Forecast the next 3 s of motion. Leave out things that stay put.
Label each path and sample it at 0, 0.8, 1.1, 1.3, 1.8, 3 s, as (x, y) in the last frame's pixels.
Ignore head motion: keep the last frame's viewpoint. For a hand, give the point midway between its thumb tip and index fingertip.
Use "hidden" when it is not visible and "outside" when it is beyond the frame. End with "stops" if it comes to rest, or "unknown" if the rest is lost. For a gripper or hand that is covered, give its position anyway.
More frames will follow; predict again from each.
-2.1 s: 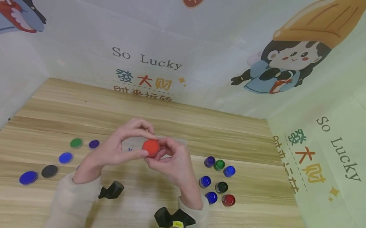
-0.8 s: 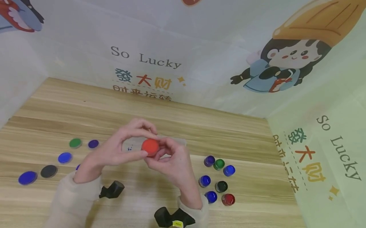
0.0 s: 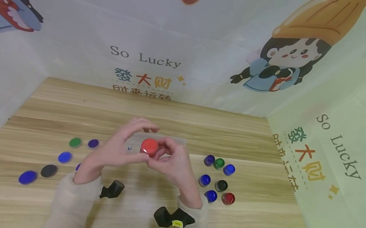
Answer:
orange-red paint jar lid: (150, 146) (140, 135) (122, 127) (116, 126) (114, 128) (112, 138)
small jar of orange-red paint: (150, 150) (152, 148) (163, 152) (168, 155) (175, 167) (174, 176)
left hand: (152, 144) (142, 135) (126, 128) (120, 127) (117, 128) (116, 137)
right hand: (147, 149) (149, 148) (159, 152) (163, 155) (170, 165) (171, 173)

